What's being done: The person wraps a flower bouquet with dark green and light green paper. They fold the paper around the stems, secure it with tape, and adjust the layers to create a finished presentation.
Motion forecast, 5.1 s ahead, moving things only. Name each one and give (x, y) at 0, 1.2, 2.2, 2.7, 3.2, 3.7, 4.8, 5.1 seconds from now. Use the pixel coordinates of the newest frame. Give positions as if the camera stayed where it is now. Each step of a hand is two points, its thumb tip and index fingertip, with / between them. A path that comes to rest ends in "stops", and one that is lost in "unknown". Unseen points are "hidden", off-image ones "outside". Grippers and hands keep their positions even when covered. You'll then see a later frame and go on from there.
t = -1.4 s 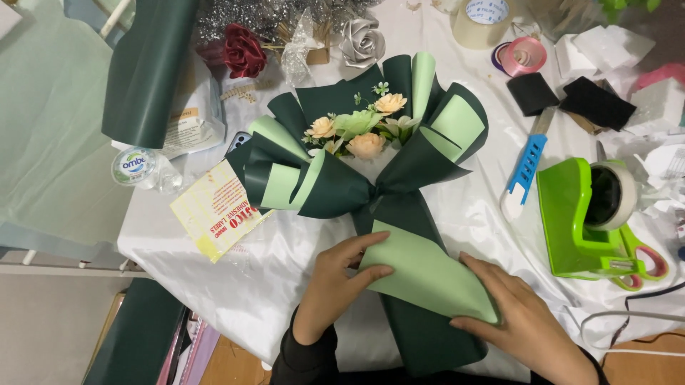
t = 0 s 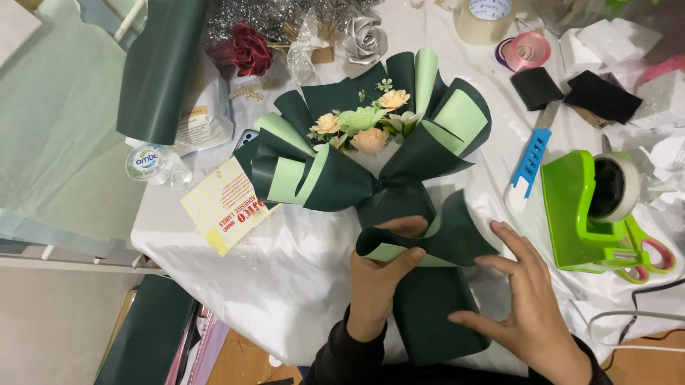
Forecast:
light green wrapping paper sheet: (428, 242) (445, 275) (456, 269) (450, 260) (445, 257) (444, 262) (449, 275) (451, 272)
left hand: (424, 247)/(419, 222) (409, 229)/(391, 203) (413, 207)/(403, 185) (407, 204)/(388, 191) (400, 207)/(391, 193) (397, 208)/(390, 193) (402, 212)/(396, 209) (396, 202)/(392, 199)
right hand: (452, 315)/(478, 260) (486, 313)/(484, 284) (487, 316)/(496, 344) (484, 322)/(483, 340) (479, 304)/(522, 333) (483, 324)/(475, 320) (480, 343)/(489, 360) (490, 335)/(509, 352)

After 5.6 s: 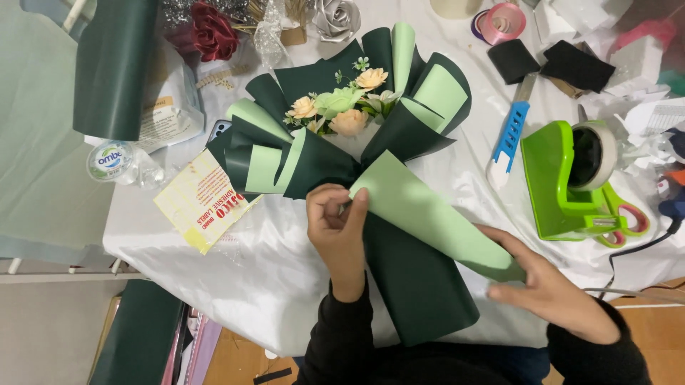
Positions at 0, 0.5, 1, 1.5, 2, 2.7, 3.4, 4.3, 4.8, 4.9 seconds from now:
light green wrapping paper sheet: (430, 216) (420, 246) (425, 231) (429, 230) (432, 216) (484, 231) (465, 252) (532, 254) (531, 210) (526, 212)
left hand: (361, 194)/(347, 201) (347, 237)/(349, 230) (343, 218)/(338, 225) (369, 215)/(367, 202) (354, 215)/(347, 205) (386, 238)/(382, 243) (414, 253)/(394, 230) (496, 301)/(479, 258) (464, 288)/(462, 262) (463, 283)/(457, 249)
right hand: (484, 288)/(478, 227) (464, 274)/(466, 260) (471, 259)/(481, 258) (479, 260)/(487, 261) (531, 214)/(516, 197) (489, 237)/(489, 210) (548, 286)/(607, 192) (507, 219)/(512, 201) (514, 174)/(523, 157) (508, 179)/(518, 162)

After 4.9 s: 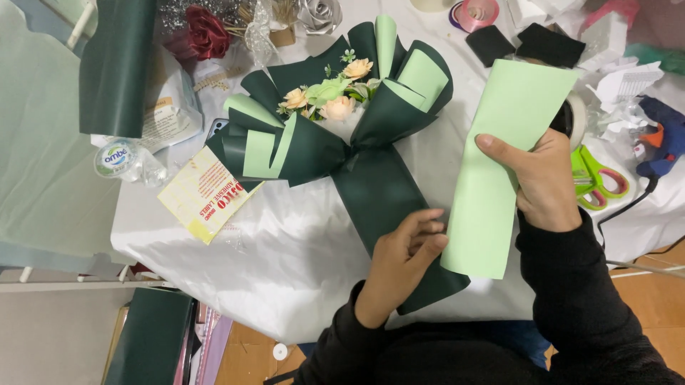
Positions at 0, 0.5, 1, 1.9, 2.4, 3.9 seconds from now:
light green wrapping paper sheet: (499, 169) (496, 202) (496, 279) (493, 261) (488, 240) (485, 250)
left hand: (444, 237)/(441, 212) (464, 273)/(463, 257) (455, 263)/(450, 252) (451, 227)/(450, 224) (450, 223)/(451, 215) (453, 229)/(452, 231)
right hand: (479, 140)/(488, 124) (474, 177)/(476, 164) (468, 276)/(488, 270) (468, 231)/(469, 230) (468, 227)/(470, 224) (445, 238)/(455, 215)

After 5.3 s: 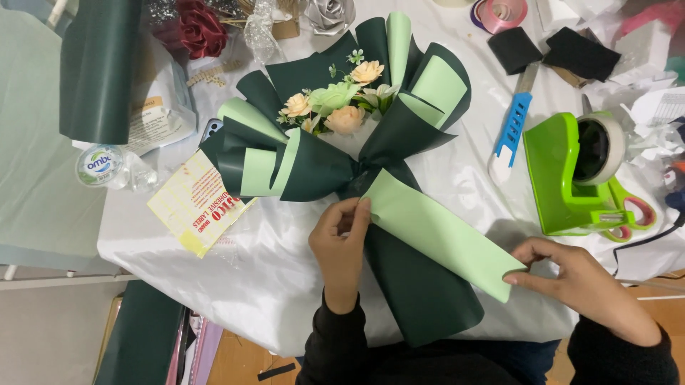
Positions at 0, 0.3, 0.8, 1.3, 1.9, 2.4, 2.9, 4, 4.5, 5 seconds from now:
light green wrapping paper sheet: (439, 231) (497, 261) (508, 292) (506, 310) (504, 325) (502, 318) (498, 312) (449, 238) (443, 231) (444, 233)
left hand: (366, 203)/(368, 205) (470, 271)/(466, 266) (476, 276)/(476, 276) (474, 278)/(476, 274) (465, 275)/(465, 282) (450, 264)/(452, 275) (446, 267)/(446, 274) (375, 182)/(375, 190) (369, 170)/(366, 175) (368, 185)/(375, 173)
right hand: (509, 280)/(516, 271) (536, 310)/(542, 231) (492, 281)/(502, 282) (489, 279)/(492, 276) (468, 281)/(482, 266) (479, 283)/(467, 286) (483, 277)/(495, 293) (497, 272)/(488, 240) (485, 284)/(476, 244) (480, 321)/(479, 306)

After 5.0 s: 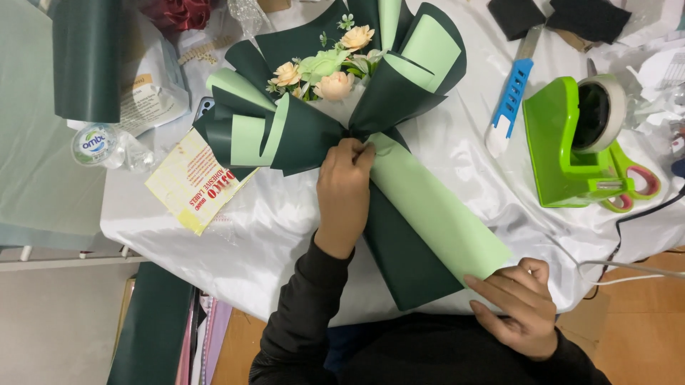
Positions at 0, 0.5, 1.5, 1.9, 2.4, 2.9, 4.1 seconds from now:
left hand: (360, 161)/(367, 148) (356, 162)/(369, 144) (357, 166)/(370, 141) (363, 167)/(369, 140) (378, 163)/(369, 140) (369, 163)/(374, 138) (365, 170)/(373, 141)
right hand: (471, 295)/(470, 280) (474, 307)/(460, 294) (478, 289)/(469, 285) (478, 287)/(470, 279) (476, 288)/(466, 280) (594, 221)/(613, 211) (563, 221)/(562, 236)

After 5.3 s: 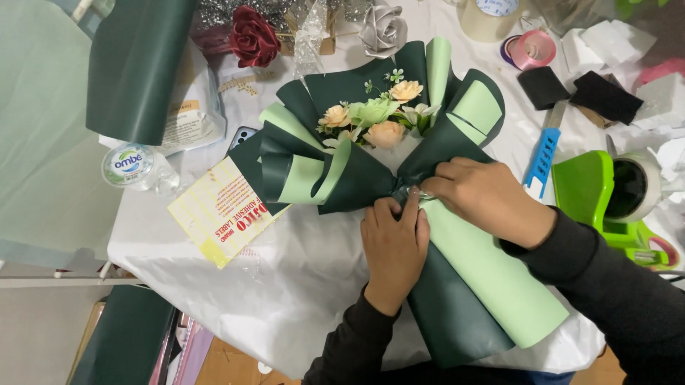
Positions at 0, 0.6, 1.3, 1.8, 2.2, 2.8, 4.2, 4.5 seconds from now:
light green wrapping paper sheet: (492, 273) (487, 268) (485, 268) (489, 273) (484, 278) (484, 278) (460, 266) (464, 260)
left hand: (420, 210)/(414, 194) (420, 210)/(415, 202) (422, 209)/(415, 203) (425, 209)/(413, 200) (436, 219)/(411, 197) (474, 278)/(455, 237) (448, 246)/(402, 201) (445, 243)/(401, 198)
right hand: (432, 188)/(433, 192) (424, 185)/(430, 184) (422, 180)/(429, 178) (424, 176)/(433, 183) (430, 185)/(436, 187) (429, 189)/(436, 189) (428, 188)/(440, 187) (443, 179)/(446, 180)

